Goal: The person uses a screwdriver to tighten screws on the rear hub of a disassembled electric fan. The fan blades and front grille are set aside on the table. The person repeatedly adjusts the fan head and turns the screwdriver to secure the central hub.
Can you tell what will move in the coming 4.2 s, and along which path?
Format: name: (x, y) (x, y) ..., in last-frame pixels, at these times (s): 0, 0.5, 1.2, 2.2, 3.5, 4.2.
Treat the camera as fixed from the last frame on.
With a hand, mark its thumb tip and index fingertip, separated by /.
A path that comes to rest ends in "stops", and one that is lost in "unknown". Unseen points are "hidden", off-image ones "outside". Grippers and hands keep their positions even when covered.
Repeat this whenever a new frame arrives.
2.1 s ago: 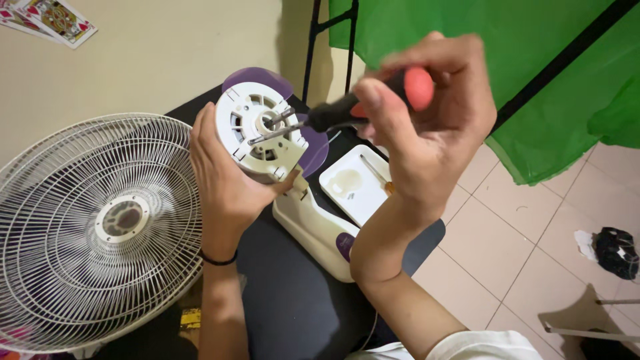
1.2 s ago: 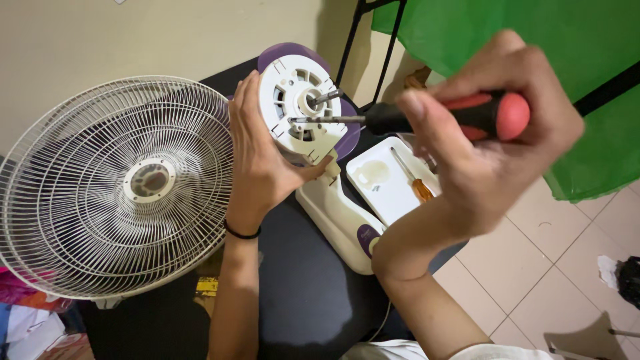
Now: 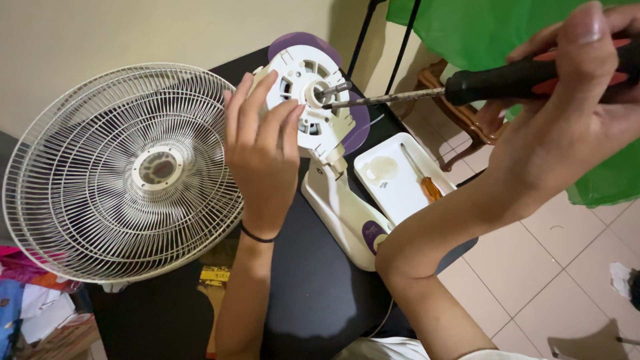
black and red screwdriver: (468, 86) (449, 89) (438, 80) (403, 70) (389, 84) (350, 114)
left hand: (298, 109)/(295, 106) (289, 136)/(270, 127) (280, 133)/(269, 121) (253, 132)/(240, 120) (292, 143)/(301, 127) (289, 145)/(300, 135)
right hand: (578, 43)/(565, 55) (575, 49)/(512, 74) (557, 25)/(506, 54) outside/(494, 15) (529, 31)/(450, 12) (336, 58)/(303, 59)

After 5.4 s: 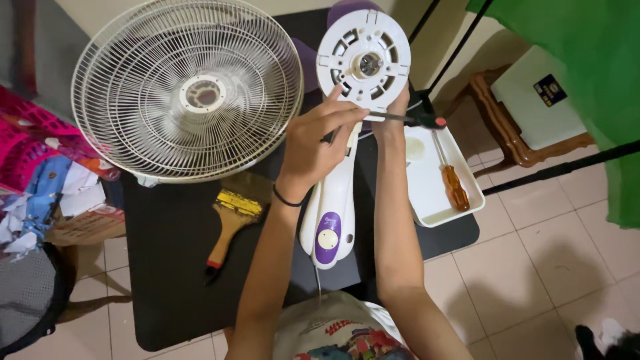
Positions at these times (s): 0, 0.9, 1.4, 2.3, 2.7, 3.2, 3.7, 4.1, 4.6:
black and red screwdriver: (412, 119) (405, 157) (394, 178) (384, 168) (416, 167) (399, 189) (384, 210) (395, 194) (406, 177)
white fan body with motor head: (348, 140) (348, 73) (325, 83) stops
left hand: (357, 116)/(365, 108) (342, 125)/(342, 118) (333, 133)/(335, 126) (347, 99)/(350, 90) (336, 101)/(341, 85) (347, 122)/(344, 114) (344, 127)/(345, 118) (349, 137)/(351, 129) (350, 140)/(350, 130)
right hand: (402, 60)/(384, 47) (379, 79)/(406, 47) (360, 95)/(347, 88) (346, 70)/(343, 85) (496, 77)/(484, 78) (414, 142)/(431, 146) (422, 169)/(457, 167) (415, 166)/(415, 162) (401, 162)/(389, 172)

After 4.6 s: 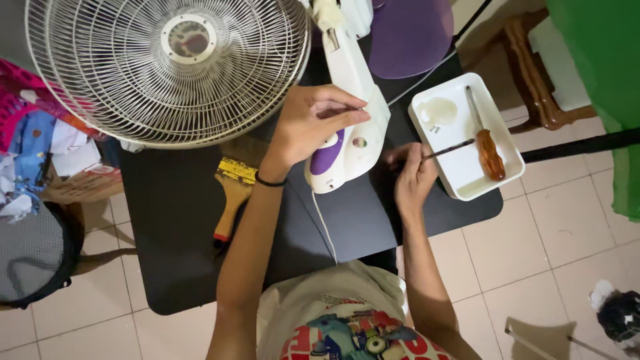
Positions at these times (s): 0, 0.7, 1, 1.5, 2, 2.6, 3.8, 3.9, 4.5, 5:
black and red screwdriver: (422, 158) (411, 154) (407, 150) (409, 146) (418, 125) (426, 109) (432, 113) (438, 117) (437, 128) (412, 141)
white fan body with motor head: (335, 45) (335, 45) (335, 45) (335, 45) (335, 45) (338, 56) (339, 58) (340, 65) (335, 120) (329, 178)
small metal screw: hidden (363, 90) (359, 90) (344, 88) (389, 40) (421, 5) outside outside outside (464, 17)
left hand: (363, 116)/(363, 104) (354, 94)/(363, 72) (349, 93)/(356, 79) (347, 96)/(353, 64) (349, 42)/outside outside (339, 22)/outside (338, 28)/outside (340, 60)/outside (360, 129)/(361, 1)
right hand: (418, 141)/(403, 151) (406, 157)/(398, 147) (402, 153)/(397, 139) (399, 147)/(396, 133) (407, 129)/(400, 121) (410, 105)/(402, 104) (422, 123)/(430, 97) (426, 128)/(435, 101) (418, 139)/(427, 106) (381, 145)/(398, 127)

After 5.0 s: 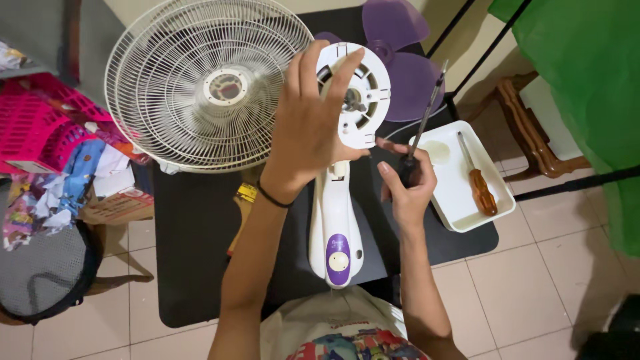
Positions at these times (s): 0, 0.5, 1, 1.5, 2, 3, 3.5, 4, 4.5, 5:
black and red screwdriver: (409, 162) (408, 166) (432, 179) (465, 206) (480, 196) (496, 221) (499, 214) (500, 197) (495, 169) (500, 169)
white fan body with motor head: (338, 170) (342, 186) (344, 189) (346, 184) (362, 182) (377, 183) (392, 182) (383, 180) (381, 184) (380, 187)
small metal screw: (445, 65) (469, 65) (469, 70) (418, 113) (396, 132) (382, 135) (385, 130) (393, 125) (407, 123) (405, 126)
left hand: (364, 150)/(362, 52) (369, 178)/(363, 75) (313, 70)/(352, 76) (317, 61)/(344, 78) (328, 76)/(339, 73) (344, 92)/(348, 80) (354, 90)/(359, 85) (350, 90)/(355, 85) stops
right hand: (383, 165)/(397, 150) (376, 173)/(396, 158) (420, 203)/(440, 173) (467, 225)/(488, 214) (504, 220)/(513, 204) (526, 242)/(555, 247) (525, 232)/(559, 237) (531, 206)/(591, 227) (500, 185)/(609, 178) (530, 191)/(615, 167)

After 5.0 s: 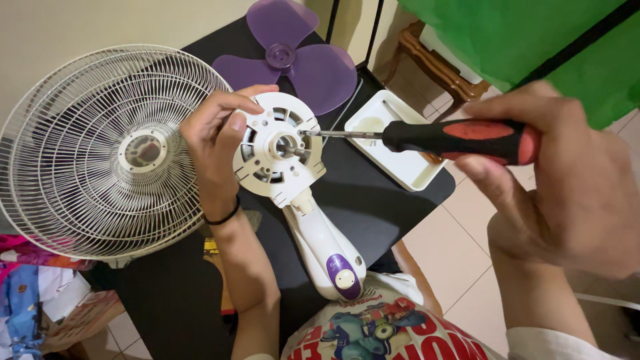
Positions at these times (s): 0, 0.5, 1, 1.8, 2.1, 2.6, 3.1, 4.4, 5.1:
black and red screwdriver: (402, 137) (393, 142) (381, 138) (376, 134) (376, 149) (377, 138) (372, 160) (370, 159) (386, 126)
small metal screw: (302, 133) (304, 134) (308, 129) (298, 136) (295, 137) (295, 136) (294, 136) (289, 137) (286, 136)
left hand: (243, 116)/(257, 108) (243, 118)/(257, 110) (238, 120)/(253, 108) (242, 117)/(256, 111) (242, 113)/(255, 111) (239, 115)/(254, 111) (238, 116)/(253, 113) (238, 118)/(253, 116) (238, 121)/(238, 105)
right hand: (434, 147)/(489, 98) (412, 149)/(447, 133) (399, 167)/(427, 135) (395, 135)/(425, 100) (441, 174)/(424, 116) (399, 137)/(432, 96) (469, 203)/(408, 176) (443, 211)/(430, 180) (435, 120)/(450, 73)

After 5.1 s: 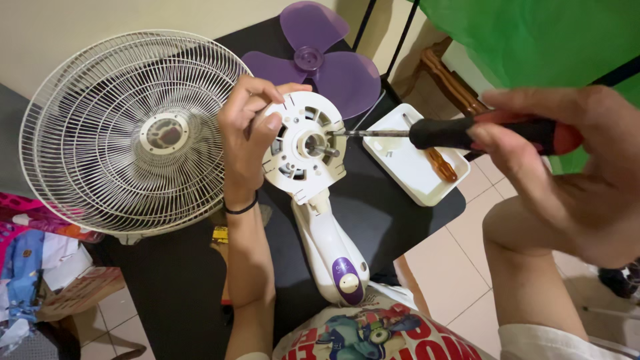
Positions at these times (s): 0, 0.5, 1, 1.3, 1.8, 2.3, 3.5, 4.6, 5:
black and red screwdriver: (428, 134) (422, 150) (425, 143) (436, 138) (420, 131) (415, 127) (412, 113) (430, 118) (416, 143)
small metal screw: (329, 133) (332, 138) (350, 133) (369, 128) (337, 136) (322, 138) (327, 136) (332, 131) (334, 136)
left hand: (279, 114)/(279, 100) (275, 114)/(279, 104) (267, 112)/(273, 102) (270, 116)/(288, 115) (269, 118)/(289, 119) (271, 109)/(288, 116) (314, 159)/(312, 95) (321, 188)/(318, 84) (318, 186)/(319, 85)
right hand: (478, 133)/(499, 90) (461, 185)/(467, 161) (515, 179)/(481, 143) (464, 167)/(472, 111) (470, 90)/(500, 117) (557, 131)/(485, 118) (503, 119)/(513, 66) (515, 95)/(539, 50) (514, 170)/(469, 140)

